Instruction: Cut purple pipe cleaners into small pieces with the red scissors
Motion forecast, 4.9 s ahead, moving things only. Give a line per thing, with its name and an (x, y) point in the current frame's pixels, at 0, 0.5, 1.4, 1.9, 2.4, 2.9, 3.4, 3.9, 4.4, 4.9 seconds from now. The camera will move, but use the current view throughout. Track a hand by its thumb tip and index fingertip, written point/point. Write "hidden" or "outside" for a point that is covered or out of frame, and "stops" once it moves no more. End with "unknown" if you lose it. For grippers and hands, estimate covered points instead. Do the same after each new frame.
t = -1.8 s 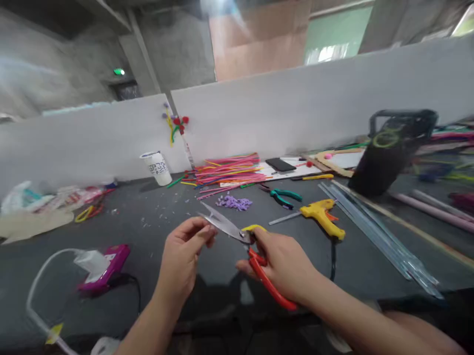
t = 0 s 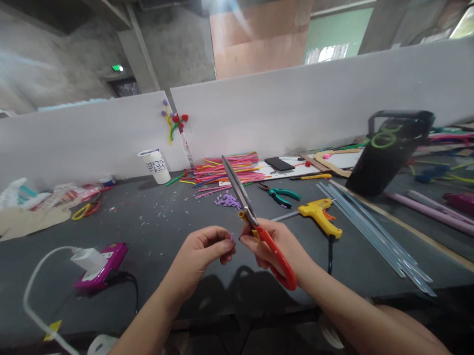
red-handled scissors: (253, 221) (250, 225) (246, 227) (246, 228) (251, 226) (242, 242) (241, 242) (241, 241) (248, 225) (248, 225)
small purple pipe cleaner piece: (232, 238) (243, 247) (239, 243) (240, 245) (220, 228) (200, 221) (208, 224) (214, 227) (221, 230) (240, 247)
left hand: (234, 242)/(234, 245) (242, 244)/(246, 257) (238, 248)/(241, 252) (238, 250)/(238, 252) (222, 232)/(221, 234) (208, 226)/(209, 229) (207, 226)/(208, 228) (206, 226)/(207, 227) (222, 233)/(223, 235) (239, 251)/(241, 253)
right hand: (242, 239)/(245, 243) (246, 249)/(246, 247) (243, 246)/(243, 246) (245, 247)/(246, 246) (238, 244)/(247, 242) (237, 260)/(252, 250) (236, 258)/(250, 248) (235, 257)/(250, 250) (240, 240)/(250, 248) (247, 249)/(245, 247)

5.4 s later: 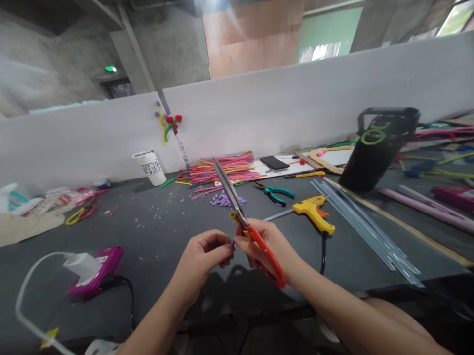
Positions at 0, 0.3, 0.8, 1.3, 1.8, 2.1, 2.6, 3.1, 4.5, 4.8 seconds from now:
red-handled scissors: (245, 223) (244, 223) (245, 223) (250, 214) (245, 221) (244, 222) (239, 237) (236, 250) stops
small purple pipe cleaner piece: (233, 244) (234, 241) (236, 244) (230, 238) (233, 241) (234, 240) (212, 224) (201, 220) stops
left hand: (233, 247)/(233, 250) (228, 249)/(232, 254) (226, 240)/(227, 254) (226, 243)/(228, 249) (227, 247)/(230, 253) (229, 246)/(232, 251) (210, 229)/(209, 227) (200, 228)/(201, 226) stops
right hand: (236, 244)/(238, 244) (237, 241)/(240, 242) (242, 243)/(242, 243) (238, 232)/(242, 236) (237, 242)/(240, 242) (240, 243)/(240, 242) (226, 253)/(240, 248) (224, 267)/(240, 270) (226, 268)/(239, 274) (226, 267)/(240, 275)

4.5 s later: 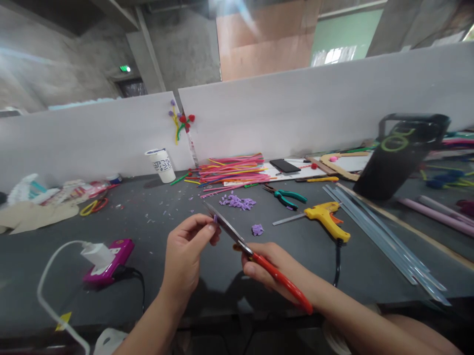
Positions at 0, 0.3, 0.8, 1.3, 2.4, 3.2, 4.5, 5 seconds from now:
red-handled scissors: (249, 251) (249, 251) (254, 239) (243, 241) (242, 239) (259, 225) (279, 203) (289, 198)
small purple pipe cleaner piece: (215, 218) (214, 218) (214, 217) (204, 219) hidden (250, 251) (245, 236) hidden
left hand: (214, 226)/(215, 225) (214, 226)/(215, 224) (213, 223)/(213, 223) (209, 222)/(211, 223) (206, 221)/(208, 218) (248, 253)/(251, 254) (242, 239)/(244, 244) (253, 228)/(256, 232)
right hand: (242, 267)/(253, 275) (241, 266)/(253, 276) (241, 255)/(251, 256) (235, 256)/(249, 246) (238, 251)/(253, 249) (254, 246)/(254, 247) (267, 216)/(274, 224) (276, 209)/(284, 217)

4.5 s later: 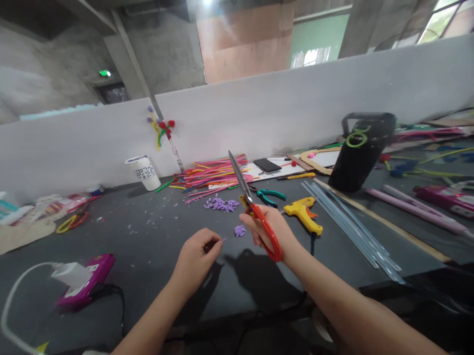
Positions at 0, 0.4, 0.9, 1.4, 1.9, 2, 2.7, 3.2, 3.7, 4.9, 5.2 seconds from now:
red-handled scissors: (252, 205) (260, 199) (262, 197) (259, 201) (250, 208) (247, 211) (232, 227) (226, 256) (226, 260) (226, 248) (233, 230)
small purple pipe cleaner piece: hidden hidden hidden hidden (214, 208) (214, 218) (220, 247) (193, 232) (192, 232) (194, 230) (218, 245)
left hand: (220, 243)/(222, 248) (234, 230)/(237, 234) (215, 213)/(219, 211) (228, 207)/(234, 209) (214, 210)/(215, 208) (215, 219)/(213, 215) (218, 245)/(220, 252) (193, 235)/(192, 239) (190, 234)/(191, 237) (193, 232)/(196, 235) (218, 244)/(221, 252)
right hand: (241, 219)/(248, 225) (249, 211)/(257, 218) (250, 210)/(255, 216) (247, 211)/(255, 218) (240, 220)/(247, 225) (235, 225)/(242, 229) (220, 244)/(223, 247) (216, 282)/(228, 276) (217, 287)/(225, 280) (215, 258)/(233, 266) (221, 248)/(224, 246)

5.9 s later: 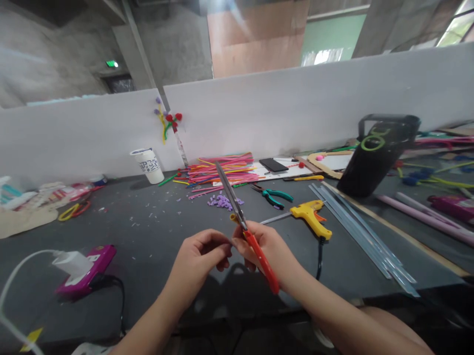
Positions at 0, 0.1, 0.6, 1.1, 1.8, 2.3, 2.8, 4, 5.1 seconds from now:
red-handled scissors: (244, 227) (243, 228) (241, 231) (241, 233) (233, 247) (233, 247) (232, 246) (234, 239) (234, 247)
small purple pipe cleaner piece: (232, 244) (232, 248) (232, 247) (210, 228) (189, 226) (190, 226) hidden hidden (192, 225)
left hand: (231, 246)/(231, 248) (233, 251)/(233, 252) (235, 248)/(234, 253) (213, 234)/(213, 237) (194, 230)/(194, 231) (194, 229)/(195, 233) (192, 228)/(194, 228) (233, 256)/(234, 260) (195, 231)/(196, 231)
right hand: (233, 243)/(236, 244) (233, 246)/(235, 247) (235, 247)/(236, 247) (227, 254)/(235, 244) (229, 263)/(241, 253) (228, 261)/(242, 255) (227, 260)/(244, 259) (233, 252)/(241, 253) (229, 261)/(243, 255)

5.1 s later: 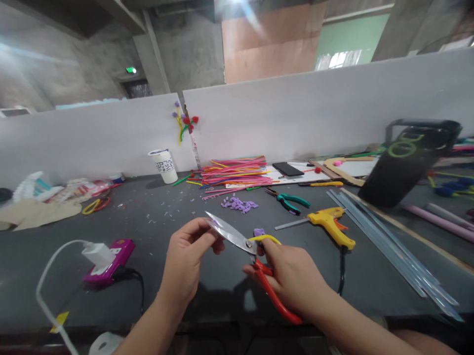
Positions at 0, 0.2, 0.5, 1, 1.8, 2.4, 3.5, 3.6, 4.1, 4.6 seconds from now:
red-handled scissors: (253, 249) (253, 249) (252, 249) (256, 246) (259, 231) (260, 236) (254, 248) (254, 247) (253, 247) (263, 235)
small purple pipe cleaner piece: (215, 225) (215, 225) (217, 226) (220, 228) (254, 253) (236, 233) hidden hidden hidden (235, 234)
left hand: (218, 231)/(219, 230) (219, 231)/(220, 231) (218, 230)/(219, 229) (225, 233)/(225, 234) (249, 258)/(253, 257) (237, 239)/(237, 239) (220, 230)/(223, 233) (220, 229)/(223, 233) (219, 228)/(221, 230) (238, 240)/(238, 241)
right hand: (249, 263)/(261, 259) (249, 263)/(263, 259) (248, 264)/(263, 261) (249, 259)/(263, 265) (259, 252)/(261, 252) (249, 253)/(262, 252) (248, 264)/(263, 257) (248, 264)/(263, 255) (247, 263)/(264, 257) (252, 249)/(262, 255)

